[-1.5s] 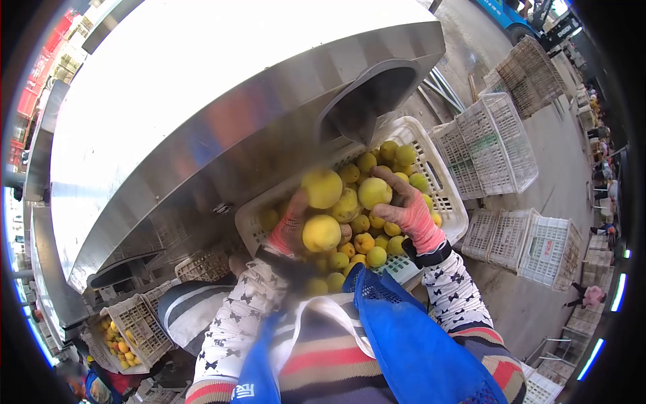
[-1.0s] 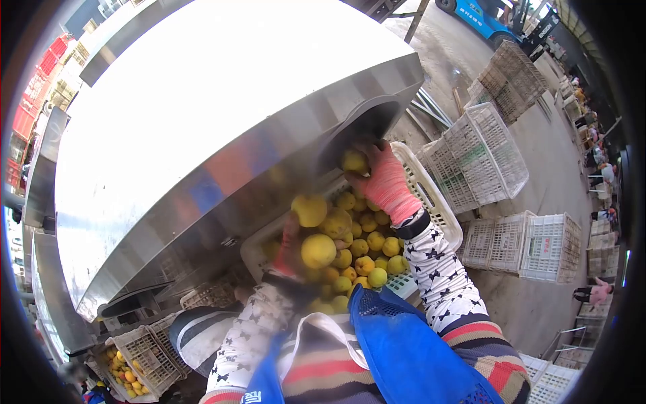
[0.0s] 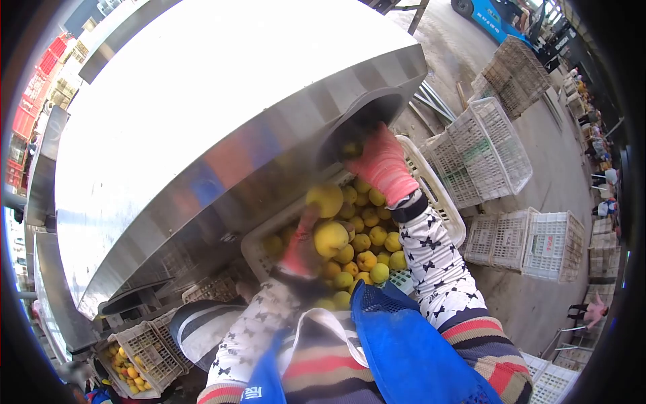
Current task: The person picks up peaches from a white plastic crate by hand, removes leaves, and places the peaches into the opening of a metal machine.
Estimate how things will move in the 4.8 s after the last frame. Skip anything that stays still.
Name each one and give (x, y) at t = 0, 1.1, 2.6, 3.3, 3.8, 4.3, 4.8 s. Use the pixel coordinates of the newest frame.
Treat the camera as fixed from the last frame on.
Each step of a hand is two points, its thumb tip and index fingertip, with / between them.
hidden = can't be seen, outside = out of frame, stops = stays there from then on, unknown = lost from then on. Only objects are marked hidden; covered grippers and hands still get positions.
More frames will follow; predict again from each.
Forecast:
yellow peach: (331, 239) (327, 210) hidden hidden hidden hidden hidden
yellow peach: hidden hidden hidden (328, 208) (354, 157) hidden hidden
yellow peach: hidden hidden hidden (325, 240) (332, 230) (335, 215) hidden
left hand: (309, 205)/(337, 202) (327, 213)/(335, 199) (332, 313)/(321, 299) (310, 209)/(334, 209) (322, 205)/(322, 192) (326, 207)/(336, 197) (301, 220)/(302, 209)
right hand: (339, 150)/(353, 132) (318, 233)/(330, 187) (372, 187)/(374, 143) (334, 135)/(350, 109) (342, 172)/(356, 142) (333, 237)/(321, 188) (243, 264)/(233, 245)

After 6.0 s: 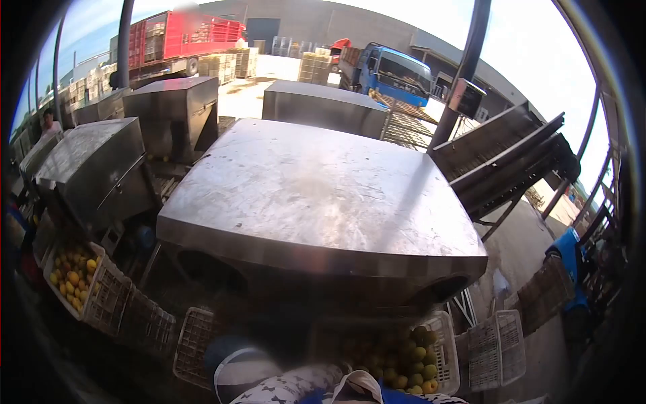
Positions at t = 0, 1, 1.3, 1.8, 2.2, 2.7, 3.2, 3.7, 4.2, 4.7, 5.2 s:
yellow-green peach: hidden (427, 355) (429, 352) (400, 332) (401, 335) (400, 328) (433, 303) hidden hidden hidden hidden
yellow peach: hidden (418, 375) (424, 371) (429, 358) (425, 304) hidden hidden hidden hidden hidden hidden
yellow peach: hidden hidden (357, 378) (387, 319) (388, 322) (385, 316) (398, 311) (412, 319) hidden hidden hidden
pale yellow peach: hidden hidden (340, 390) (381, 343) (383, 347) (382, 340) (392, 336) (398, 345) (399, 325) (425, 302) hidden
left hand: (370, 345)/(367, 340) (320, 396)/(314, 390) (356, 387)/(354, 385) (376, 312)/(401, 323) (378, 315)/(397, 325) (371, 308)/(396, 321) (384, 301)/(410, 313) (400, 308)/(418, 337) (406, 330)/(406, 323) (390, 321)/(393, 322) (349, 370)/(345, 359)
right hand: (339, 355)/(340, 345) (434, 362)/(419, 357) (436, 358)/(424, 351) (445, 354)/(426, 350) (417, 310)/(434, 293) (420, 295)/(439, 281) (424, 309)/(439, 295) (415, 326)/(416, 313) (402, 328)/(415, 307) (417, 305)/(431, 293) (410, 357)/(411, 354)

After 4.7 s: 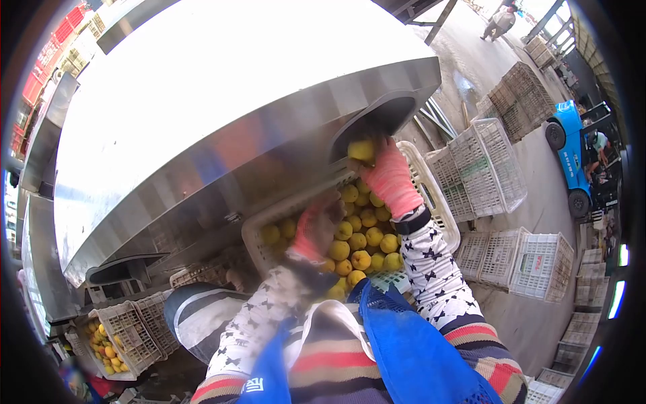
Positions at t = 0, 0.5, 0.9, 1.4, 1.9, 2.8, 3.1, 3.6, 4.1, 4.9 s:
yellow peach: hidden hidden hidden hidden hidden hidden (317, 212) (337, 192) (363, 183) hidden
blemished yellow peach: hidden hidden hidden hidden hidden (330, 233) (330, 230) (360, 211) (372, 209) (365, 183)
yellow peach: hidden hidden hidden hidden hidden (314, 256) (314, 245) (337, 231) (351, 227) (350, 215)
left hand: (326, 195)/(332, 191) (323, 257)/(314, 243) (333, 255)/(326, 240) (352, 251)/(332, 244) (348, 256)/(328, 239) (333, 234)/(324, 238) (313, 211)/(325, 210) (313, 183)/(353, 193) (336, 173)/(373, 182) (372, 195)/(371, 170)
right hand: (350, 160)/(367, 134) (383, 222)/(383, 214) (361, 263)/(361, 261) (361, 263)/(356, 252) (379, 183)/(387, 143) (348, 241)/(344, 221) (356, 236)/(354, 206) (348, 133)/(363, 105) (360, 202)/(365, 154) (353, 199)/(375, 161)

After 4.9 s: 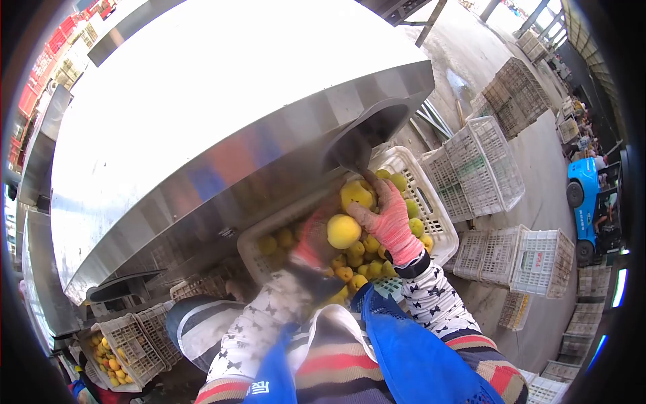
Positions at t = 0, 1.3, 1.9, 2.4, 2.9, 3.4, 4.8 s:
yellow peach: hidden hidden (388, 207) (374, 235) (375, 171) hidden hidden
yellow-green peach: hidden hidden hidden (350, 228) (343, 207) (334, 198) hidden
yellow-green peach: hidden hidden (352, 254) (342, 254) (339, 239) (334, 230) (360, 172)
left hand: (364, 210)/(363, 184) (313, 219)/(320, 223) (350, 236)/(362, 242) (342, 225)/(358, 234) (322, 203)/(351, 207) (313, 191)/(340, 200) (336, 197)/(338, 171)
right hand: (346, 212)/(368, 171) (377, 135)/(385, 117) (379, 223)/(389, 193) (364, 225)/(362, 203) (361, 191)/(381, 147) (338, 148)/(346, 122) (353, 193)/(364, 150)

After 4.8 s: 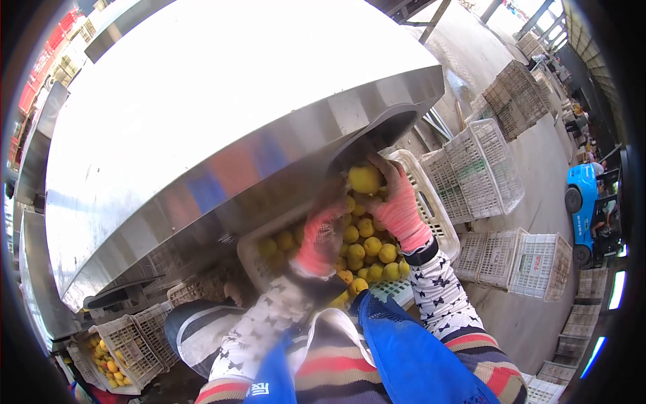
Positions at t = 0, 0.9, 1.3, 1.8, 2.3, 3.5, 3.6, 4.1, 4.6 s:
yellow peach: hidden hidden (362, 194) (369, 166) hidden hidden hidden hidden hidden
split yellow-green peach: hidden hidden hidden hidden hidden (346, 210) (343, 209) (358, 196) (374, 191)
golden peach: hidden hidden hidden hidden hidden (317, 211) (313, 211) (323, 204) (337, 205)
pale green peach: hidden hidden hidden hidden hidden (326, 242) (324, 241) (329, 243) (342, 240)
left hand: (342, 205)/(344, 178) (343, 225)/(349, 226) (332, 223)/(338, 224) (363, 223)/(348, 204) (358, 238)/(350, 219) (288, 200)/(334, 201) (291, 201)/(331, 200) (289, 195)/(351, 192) (305, 192)/(357, 192)
right hand: (359, 199)/(371, 155) (382, 205)/(386, 184) (355, 195)/(365, 183) (362, 184)/(372, 145) (341, 155)/(348, 137) (355, 169)/(369, 145) (350, 176)/(368, 145) (358, 223)/(360, 178) (377, 211)/(385, 166)

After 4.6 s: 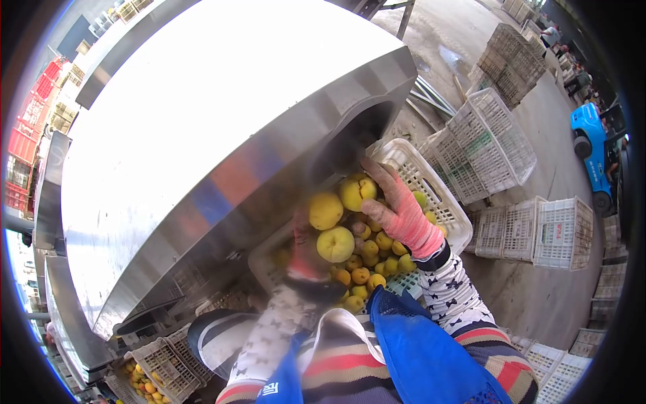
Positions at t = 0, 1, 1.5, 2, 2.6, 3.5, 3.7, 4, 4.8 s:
split yellow-green peach: (357, 192) (356, 178) (358, 207) hidden hidden hidden hidden hidden hidden
golden peach: (325, 211) (321, 209) (322, 208) (328, 208) (345, 201) hidden hidden hidden hidden
pale green peach: (335, 244) (332, 238) (335, 238) (336, 237) (346, 239) (335, 215) (348, 183) hidden hidden
left hand: (290, 205)/(346, 194) (294, 205)/(339, 201) (288, 204)/(346, 184) (302, 202)/(337, 206) (341, 208)/(339, 182) (336, 215)/(330, 195) (327, 208)/(336, 192) (315, 225)/(321, 223) (341, 227)/(343, 215)
right hand: (362, 212)/(366, 165) (373, 180)/(360, 158) (357, 236)/(363, 180) (326, 146)/(336, 125) (355, 235)/(363, 183) (334, 231)/(347, 193) (344, 202)/(359, 160) (349, 146)/(362, 124) (374, 236)/(376, 209)

